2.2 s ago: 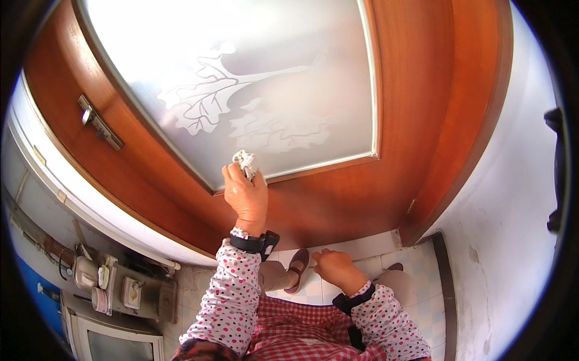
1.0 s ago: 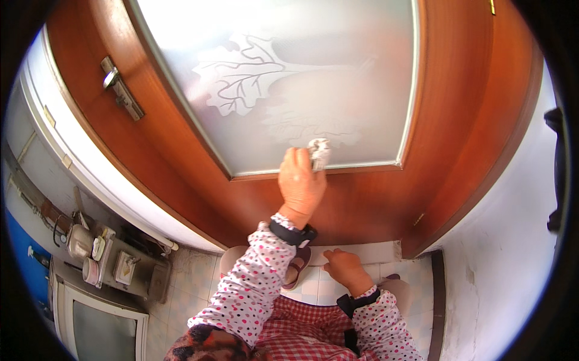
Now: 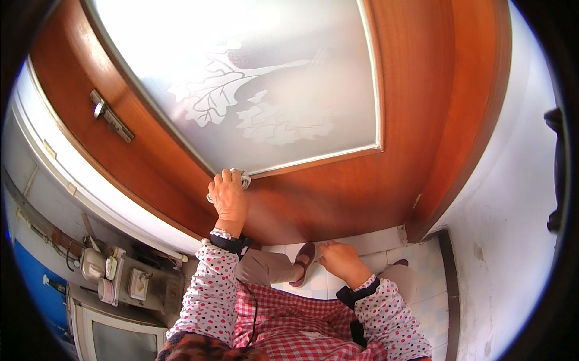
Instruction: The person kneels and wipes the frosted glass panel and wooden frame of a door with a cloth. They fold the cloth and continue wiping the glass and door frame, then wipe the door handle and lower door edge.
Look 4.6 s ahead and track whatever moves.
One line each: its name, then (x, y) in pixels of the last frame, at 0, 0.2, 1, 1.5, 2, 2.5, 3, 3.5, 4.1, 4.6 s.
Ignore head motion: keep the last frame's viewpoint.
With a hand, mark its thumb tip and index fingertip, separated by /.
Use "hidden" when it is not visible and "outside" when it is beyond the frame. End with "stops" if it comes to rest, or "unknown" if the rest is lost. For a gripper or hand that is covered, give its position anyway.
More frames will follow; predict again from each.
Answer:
white cleaning cloth: (239, 180) (248, 178) (311, 166) (369, 152) (328, 197) (301, 238) (301, 256) (322, 268) (312, 266) (300, 265)
left hand: (236, 182)/(236, 178) (244, 179)/(244, 175) (311, 167)/(311, 162) (368, 156)/(372, 148) (326, 192)/(324, 175) (287, 231)/(307, 215) (274, 252)/(305, 240) (303, 277)/(305, 257) (285, 265)/(284, 254) (284, 259)/(284, 252)
right hand: (320, 259)/(321, 252) (315, 258)/(319, 253) (311, 258)/(312, 252) (315, 255)/(317, 249) (337, 254)/(339, 246) (343, 261)/(343, 252) (306, 278)/(311, 256) (368, 270)/(353, 257) (354, 261)/(355, 241) (303, 287)/(331, 243)

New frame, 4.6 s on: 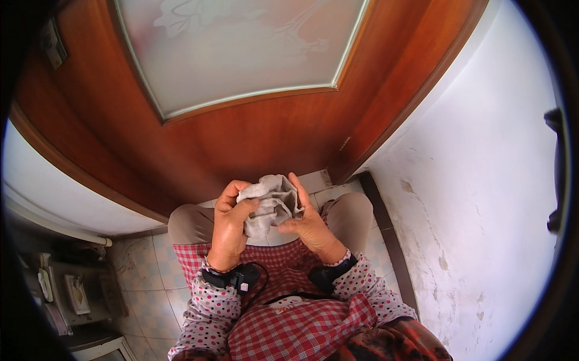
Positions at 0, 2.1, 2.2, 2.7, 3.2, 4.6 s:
white cleaning cloth: (270, 204) (304, 179) (301, 174) (300, 177) (303, 184) (286, 182)
left hand: (254, 199)/(253, 191) (318, 219)/(328, 199) (313, 215)/(321, 195) (309, 217)/(312, 202) (318, 225)/(293, 186) (251, 193)/(254, 173)
right hand: (278, 229)/(290, 176) (321, 190)/(317, 176) (321, 192)/(317, 174) (314, 208)/(314, 171) (307, 206)/(311, 187) (319, 184)/(325, 157)

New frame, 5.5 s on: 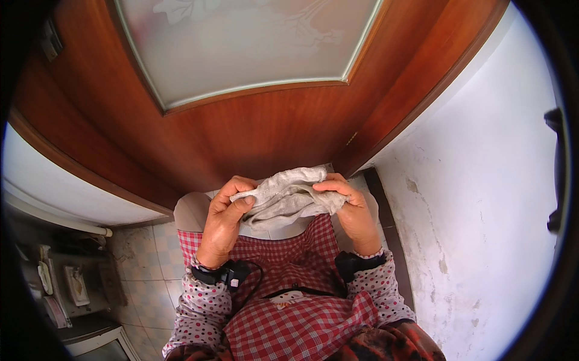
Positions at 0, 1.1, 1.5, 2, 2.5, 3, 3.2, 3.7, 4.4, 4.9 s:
white cleaning cloth: (289, 197) (292, 207) (309, 191) (287, 192) (288, 196) (279, 215) (276, 204) (253, 177) (237, 182) (275, 173)
left hand: (251, 197)/(254, 195) (246, 190)/(251, 182) (276, 207)/(284, 199) (259, 207)/(249, 179) (263, 217)/(265, 187) (254, 210)/(256, 196) (251, 205)/(251, 196) (236, 188)/(231, 180) (239, 199)/(225, 187) (290, 210)/(280, 188)
right hand: (323, 201)/(314, 184) (330, 210)/(328, 211) (331, 194)/(329, 193) (329, 199)/(324, 178) (316, 206)/(319, 174) (299, 230)/(290, 203) (297, 211)/(291, 192) (276, 166)/(278, 158) (241, 181)/(251, 175) (282, 191)/(285, 170)

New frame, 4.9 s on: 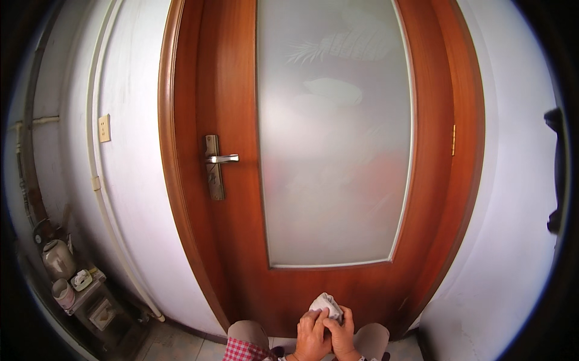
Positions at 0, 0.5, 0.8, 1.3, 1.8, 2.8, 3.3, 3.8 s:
white cleaning cloth: (326, 307) (316, 321) (345, 274) (335, 162) (337, 112) (326, 43) (357, 54) (289, 47)
left hand: (330, 331)/(326, 312) (303, 323)/(299, 310) (264, 268)/(250, 242) (277, 217)/(259, 192) (278, 219)/(263, 197) (249, 198)/(238, 179) (252, 193)/(237, 171) (262, 191)/(255, 166)
right hand: (328, 319)/(333, 309) (320, 325)/(321, 314) (344, 279)/(355, 261) (340, 172)/(332, 157) (346, 121)/(340, 101) (334, 51)/(331, 33) (355, 60)/(363, 45) (288, 52)/(295, 39)

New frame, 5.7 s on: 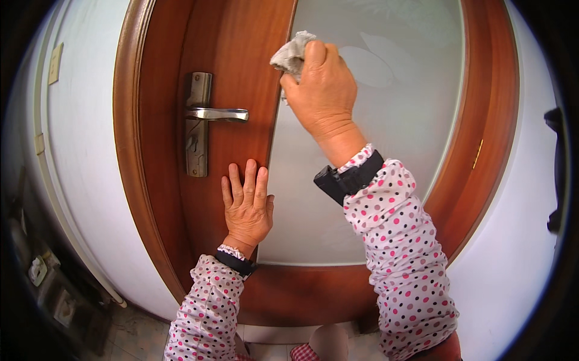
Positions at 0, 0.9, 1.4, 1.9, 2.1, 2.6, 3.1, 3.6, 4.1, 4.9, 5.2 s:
white cleaning cloth: (292, 56) (423, 117) (376, 101) (290, 96) (304, 103) (418, 121) (411, 117) (341, 82) (292, 98) (409, 125) (409, 126)
left hand: (268, 197)/(263, 168) (250, 205)/(241, 182) (254, 207)/(248, 181) (273, 205)/(270, 178) (266, 205)/(262, 179) (252, 204)/(244, 182) (252, 203)/(245, 179) (260, 198)/(252, 171) unknown
right hand: (294, 72)/(311, 58) (417, 124)/(435, 117) (370, 108)/(388, 101) (293, 115)/(305, 101) (312, 113)/(322, 100) (411, 126)/(431, 121) (406, 122)/(423, 119) (334, 93)/(355, 83) (300, 107)/(312, 94) (403, 135)/(421, 124) (403, 135)/(421, 126)

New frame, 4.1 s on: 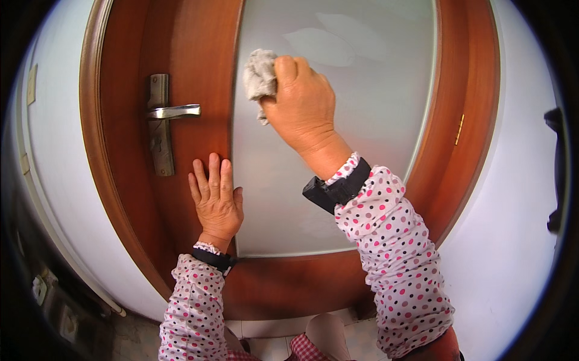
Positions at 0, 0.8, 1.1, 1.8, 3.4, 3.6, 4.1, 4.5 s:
white cleaning cloth: (260, 78) (385, 105) (385, 106) (356, 91) (277, 94) (293, 96) (348, 116) (369, 129)
right hand: (268, 87)/(282, 73) (379, 115)/(398, 104) (379, 115)/(398, 106) (350, 99)/(368, 93) (281, 102)/(292, 91) (296, 106)/(309, 94) (344, 124)/(359, 111) (363, 139)/(379, 126)

